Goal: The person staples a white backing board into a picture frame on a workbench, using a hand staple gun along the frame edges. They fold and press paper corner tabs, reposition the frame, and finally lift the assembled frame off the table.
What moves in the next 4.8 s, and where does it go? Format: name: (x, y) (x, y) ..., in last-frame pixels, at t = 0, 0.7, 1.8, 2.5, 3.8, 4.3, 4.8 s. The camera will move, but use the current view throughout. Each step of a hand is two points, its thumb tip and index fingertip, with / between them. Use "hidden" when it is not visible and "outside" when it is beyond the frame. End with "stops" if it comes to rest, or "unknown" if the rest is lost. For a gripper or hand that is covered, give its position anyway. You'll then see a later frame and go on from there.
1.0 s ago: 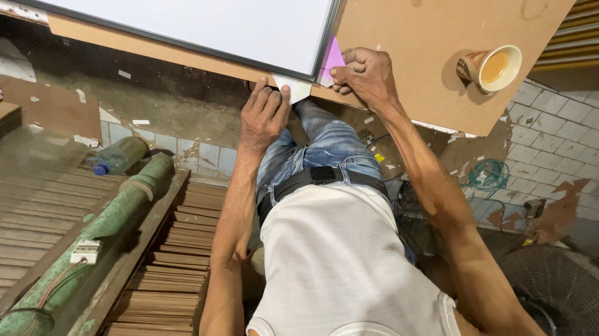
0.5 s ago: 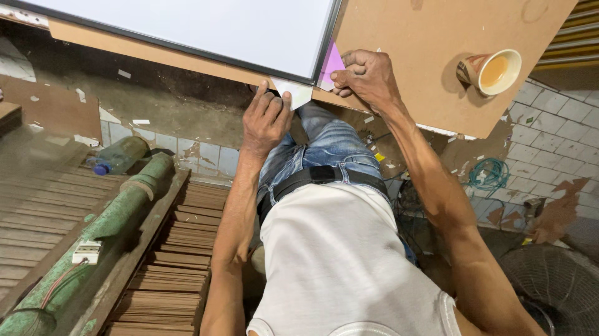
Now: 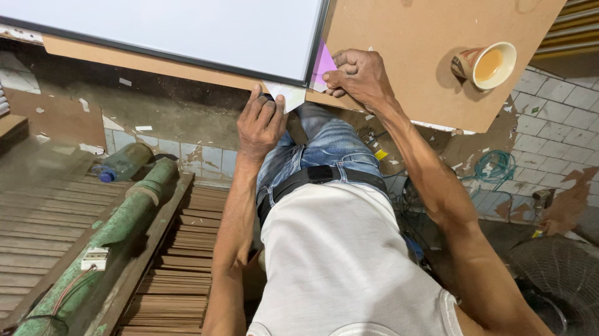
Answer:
left hand: (285, 105)/(282, 95) (286, 109)/(284, 97) (286, 98)/(295, 88) (297, 95)/(301, 85) (293, 108)/(298, 101) (295, 105)/(300, 99) (294, 106)/(303, 98)
right hand: (326, 74)/(329, 64) (330, 77)/(333, 68) (309, 76)/(319, 75) (310, 101)/(320, 92) (514, 118)/(529, 98) (483, 33)/(496, 10) (419, 65)/(424, 23)

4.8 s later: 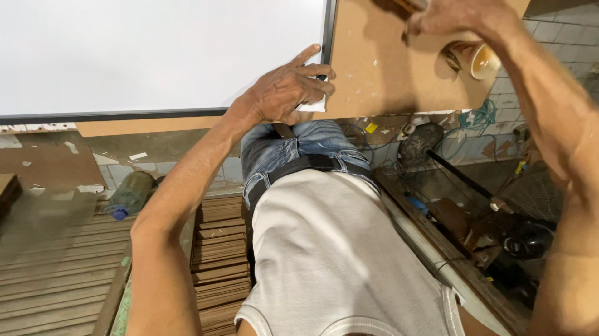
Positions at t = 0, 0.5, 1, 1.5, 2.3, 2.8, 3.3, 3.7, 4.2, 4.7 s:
black picture frame with white backing: (159, 56) (159, 56) (159, 56) (159, 56) outside outside (102, 71) (144, 43) (9, 13) outside
white and pink paper corner tab: (314, 101) (318, 103) (319, 105) (317, 98) (296, 135) (160, 98) outside hidden hidden hidden
metal and yellow staple gun: (410, 6) (357, 127) (351, 123) (389, 76) (384, 71) stops
left hand: (308, 118)/(315, 108) (310, 119)/(320, 108) (312, 118)/(321, 109) (309, 113)/(324, 97) (117, 88)/(125, 88) (116, 140)/(140, 122) outside outside outside outside
right hand: (415, 55)/(412, 13) (374, 153)/(363, 120) (356, 134)/(353, 118) (389, 74)/(406, 56) outside (218, 123)/(239, 109) (284, 265)/(259, 237) (297, 149)/(306, 158) (200, 125)/(199, 127) (293, 139)/(299, 129)

